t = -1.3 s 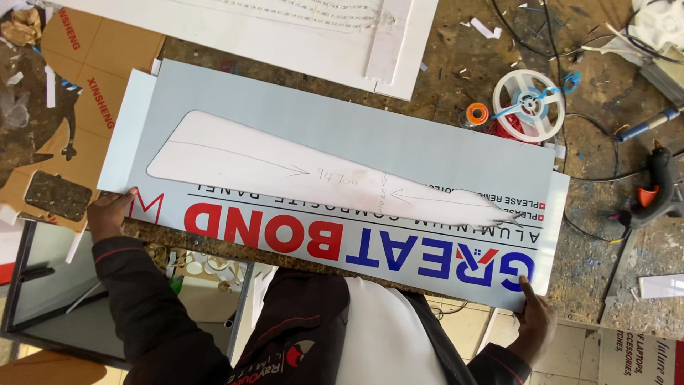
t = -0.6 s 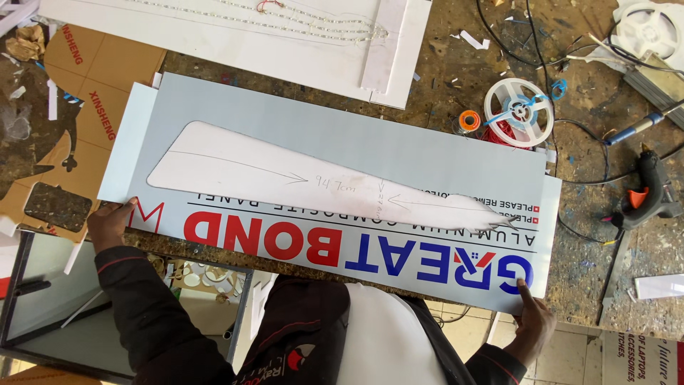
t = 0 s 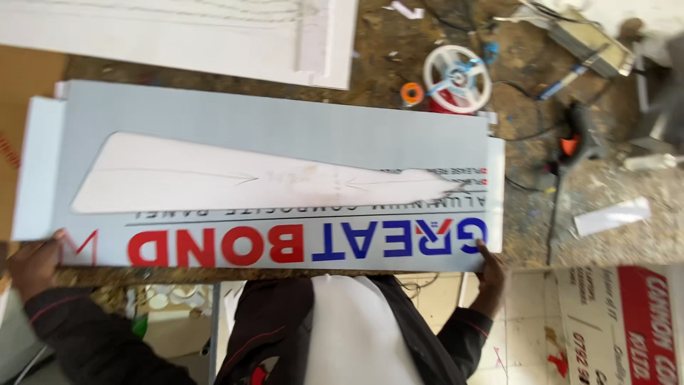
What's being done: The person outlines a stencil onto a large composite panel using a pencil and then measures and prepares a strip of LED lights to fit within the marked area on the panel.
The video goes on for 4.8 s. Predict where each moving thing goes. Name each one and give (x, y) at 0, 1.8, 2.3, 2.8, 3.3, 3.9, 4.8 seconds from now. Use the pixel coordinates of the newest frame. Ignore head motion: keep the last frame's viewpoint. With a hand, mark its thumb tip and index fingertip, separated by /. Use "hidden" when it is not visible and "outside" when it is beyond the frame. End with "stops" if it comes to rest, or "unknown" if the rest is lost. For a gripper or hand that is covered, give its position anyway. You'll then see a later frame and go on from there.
grey GREAT BOND composite stencil panel: (273, 180) hidden hidden (258, 182) (285, 179) (280, 182) (252, 176)
pink pencil: hidden (552, 177) (540, 160) (536, 163) (523, 149) (322, 197) (105, 179)
right hand: (475, 239)/(476, 246) (548, 165)/(550, 168) (545, 159)/(556, 155) (533, 160)/(533, 173) (504, 161)/(507, 172) (304, 211)/(296, 220) (91, 199)/(95, 195)

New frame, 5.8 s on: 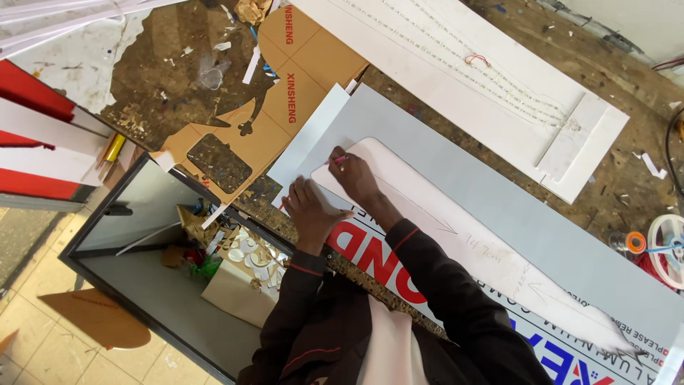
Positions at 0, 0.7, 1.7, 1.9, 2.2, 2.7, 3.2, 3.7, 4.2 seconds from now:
pink pencil: (337, 160) hidden (358, 198) (373, 208) (391, 158) (392, 140) (391, 144) (453, 195) (546, 276)
right hand: (325, 161)/(333, 165) (357, 143)/(358, 143) (346, 196)/(348, 198) (369, 207)/(368, 209) (382, 154)/(382, 159) (386, 138)/(386, 140) (383, 141)/(383, 145) (443, 190)/(443, 194) (541, 270)/(537, 273)

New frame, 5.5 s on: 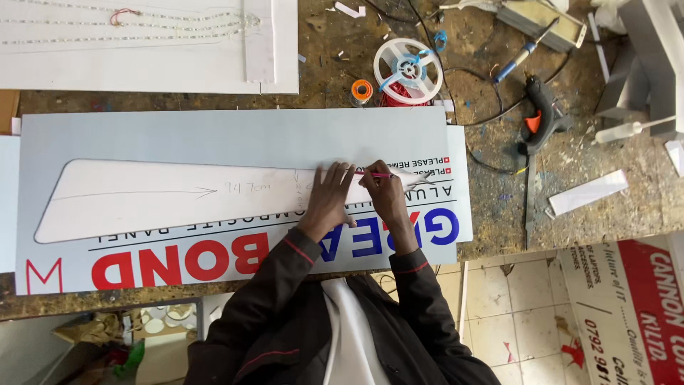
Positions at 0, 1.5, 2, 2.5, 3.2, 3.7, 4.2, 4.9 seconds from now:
pink pencil: (374, 174) (411, 174) (413, 176) (451, 185) (446, 178) (450, 185) (447, 188) (435, 191)
right hand: (364, 174)/(363, 177) (402, 170)/(401, 174) (408, 170)/(404, 175) (448, 178)/(441, 181) (443, 171)/(439, 177) (446, 182)/(442, 186) (446, 185)/(442, 189) (430, 186)/(425, 191)

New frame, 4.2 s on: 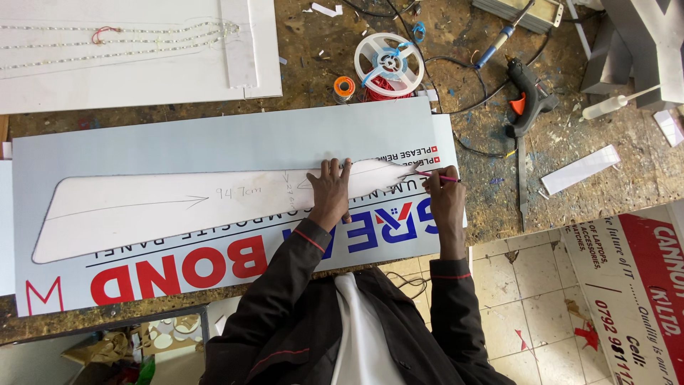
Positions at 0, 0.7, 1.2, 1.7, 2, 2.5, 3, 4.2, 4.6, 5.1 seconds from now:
pink pencil: (436, 176) (424, 180) (424, 182) (416, 179) (418, 179) (408, 187) (398, 186) (351, 192) (303, 201) (169, 219)
left hand: (352, 225)/(348, 164) (351, 223)/(348, 163) (351, 222)/(348, 163) (350, 224)/(348, 164) (351, 222)/(348, 164) (351, 223)/(348, 164) (351, 223)/(348, 163) (309, 232)/(280, 197) (253, 266)/(210, 244) (242, 268)/(228, 242)
right hand: (434, 173)/(431, 178) (419, 175)/(414, 181) (418, 179)/(413, 184) (405, 175)/(408, 184) (406, 176)/(408, 182) (401, 184)/(398, 190) (387, 187)/(389, 194) (342, 196)/(348, 201) (295, 204)/(304, 209) (122, 250)/(126, 252)

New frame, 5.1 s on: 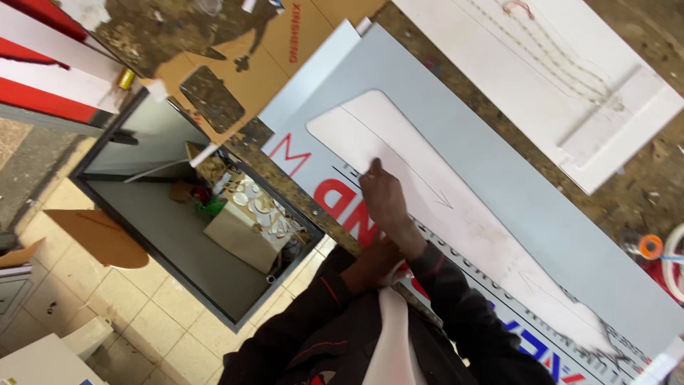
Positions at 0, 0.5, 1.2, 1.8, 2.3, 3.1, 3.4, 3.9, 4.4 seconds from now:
grey GREAT BOND composite stencil panel: (462, 227) (462, 227) (462, 227) (462, 227) (445, 216) (448, 214) (436, 193) (485, 48) (484, 23)
pink pencil: (424, 201) (332, 115) (415, 111) (539, 320) (499, 292) (486, 290) (477, 273) (534, 108) (545, 30)
left hand: (413, 275)/(420, 245) (400, 266)/(410, 230) (413, 271)/(419, 242) (383, 285)/(442, 247) (401, 278)/(447, 255) (393, 300)/(447, 264) (376, 273)/(428, 239) (403, 117)/(468, 66) (429, 65)/(480, 14)
right hand: (368, 185)/(369, 189) (321, 113)/(319, 121) (411, 102)/(408, 107) (498, 302)/(532, 295) (433, 336)/(487, 285) (427, 314)/(474, 285) (425, 295)/(466, 265) (448, 164)/(523, 99) (467, 97)/(532, 28)

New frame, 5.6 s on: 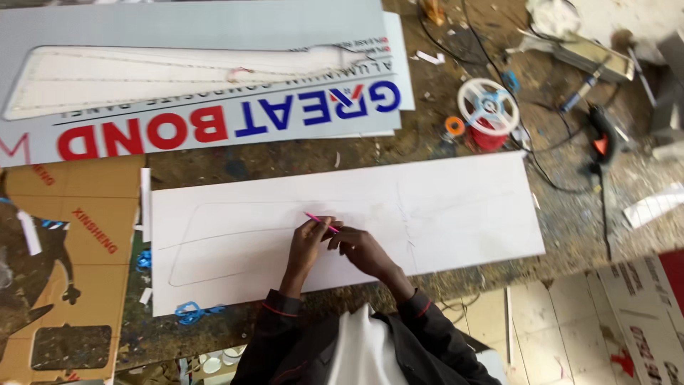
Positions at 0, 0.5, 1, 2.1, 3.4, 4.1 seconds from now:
pink pencil: (322, 222) (392, 217) (471, 165) (479, 172) stops
white reel of LED strip: (488, 106) (488, 106) (488, 106) (515, 127) (612, 233) (531, 228)
left hand: (330, 217)/(336, 217) (347, 238)/(352, 237) (421, 252)/(417, 246) (493, 223)/(480, 207) (490, 87)/(475, 60) (382, 205)/(355, 198)
right hand: (341, 247)/(330, 250) (402, 228)/(398, 222) (470, 171)/(478, 158) (586, 136)/(569, 137) (604, 192)/(601, 202) (577, 184)/(566, 198)

